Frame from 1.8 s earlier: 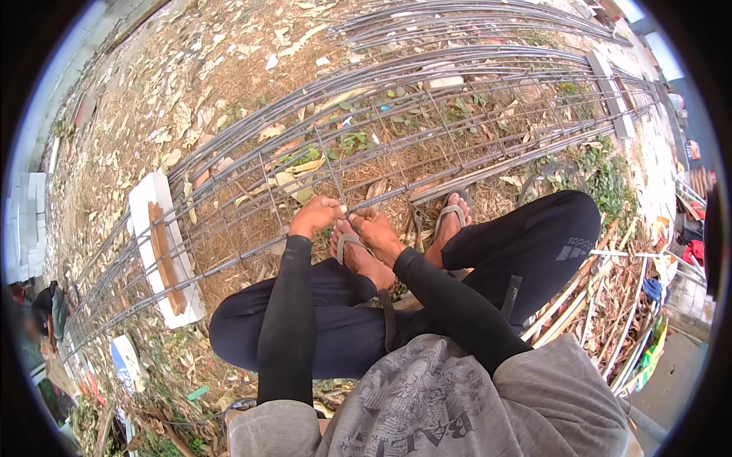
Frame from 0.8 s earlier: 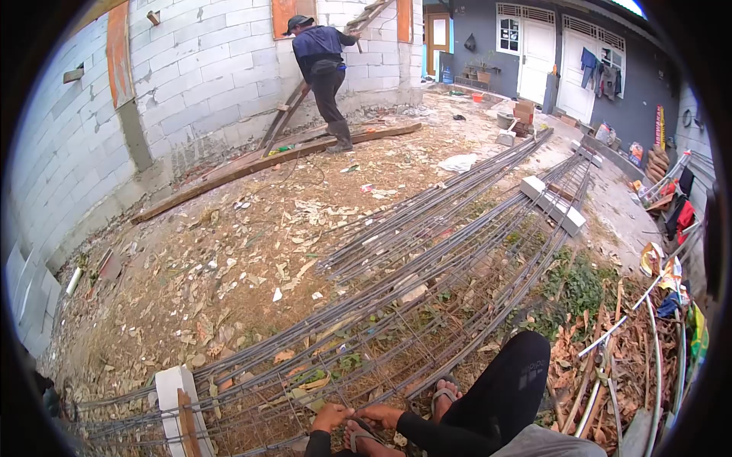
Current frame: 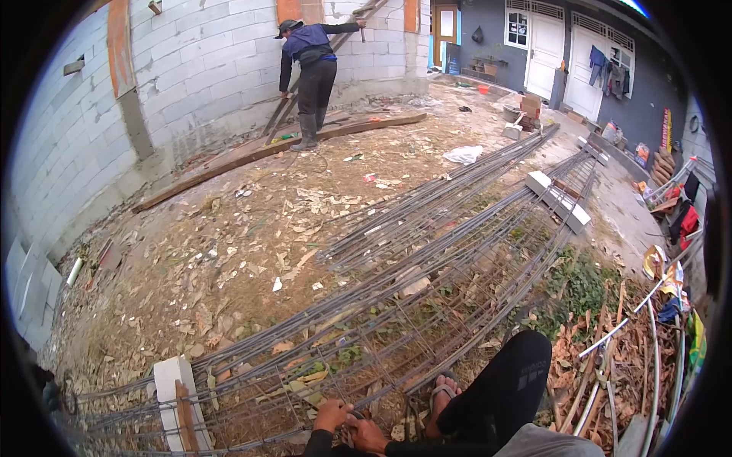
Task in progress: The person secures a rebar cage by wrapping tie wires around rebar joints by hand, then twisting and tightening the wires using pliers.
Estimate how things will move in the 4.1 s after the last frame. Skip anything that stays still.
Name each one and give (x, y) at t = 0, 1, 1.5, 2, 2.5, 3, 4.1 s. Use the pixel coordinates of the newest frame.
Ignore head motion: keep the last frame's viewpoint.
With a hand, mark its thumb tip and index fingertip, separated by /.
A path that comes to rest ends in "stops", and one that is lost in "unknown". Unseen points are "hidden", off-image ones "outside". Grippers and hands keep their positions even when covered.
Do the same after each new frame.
thin tie wire: (350, 414) (347, 411) (351, 412) (349, 408) (350, 408) (334, 411) (343, 408)
right hand: (348, 429)/(344, 420) (350, 431)/(347, 417) (357, 424)/(355, 418) (357, 410)/(354, 413) (352, 409)/(354, 417) (337, 404)/(344, 403) (345, 405)/(351, 414)

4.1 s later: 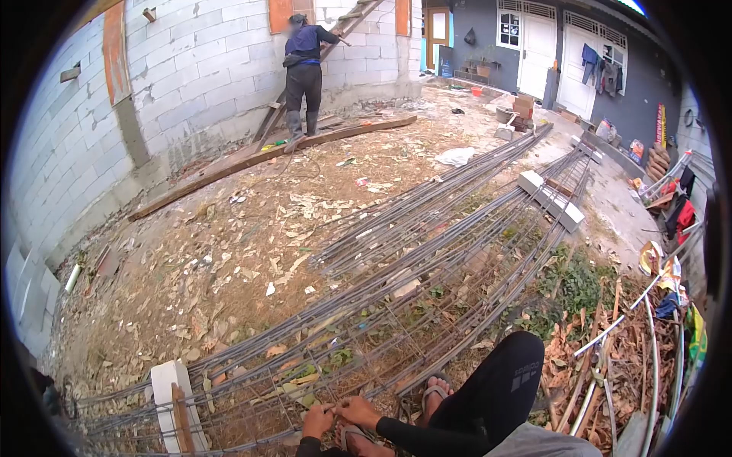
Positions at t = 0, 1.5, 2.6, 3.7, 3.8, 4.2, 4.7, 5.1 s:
metal pliers: (396, 412) (396, 412) (399, 425) (358, 429) (358, 428) (360, 430) (359, 427) (346, 435)
right hand: (335, 405)/(341, 414) (345, 411)/(350, 412) (396, 418)/(395, 422) (374, 443)/(362, 431) (374, 442)/(362, 431) (367, 436)/(361, 432) (369, 441)/(368, 432) (368, 431)/(371, 437)

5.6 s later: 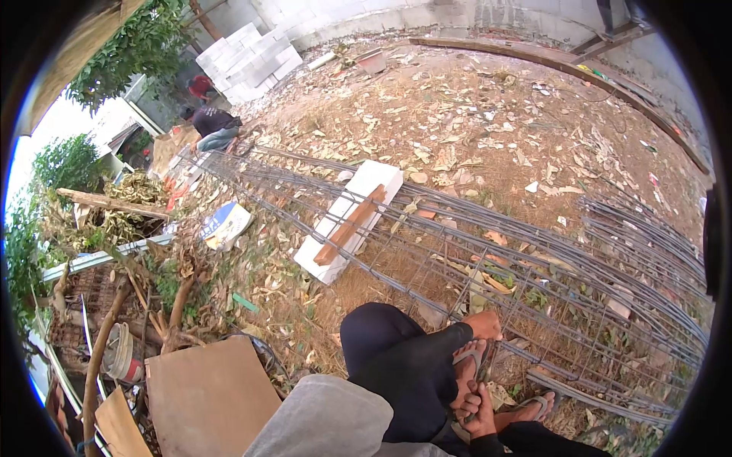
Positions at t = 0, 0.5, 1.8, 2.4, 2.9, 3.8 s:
left hand: (500, 336)/(493, 337) (499, 336)/(494, 336) (498, 337)/(490, 337) (501, 334)/(484, 334) (502, 323)/(496, 316) (492, 352)/(496, 356)

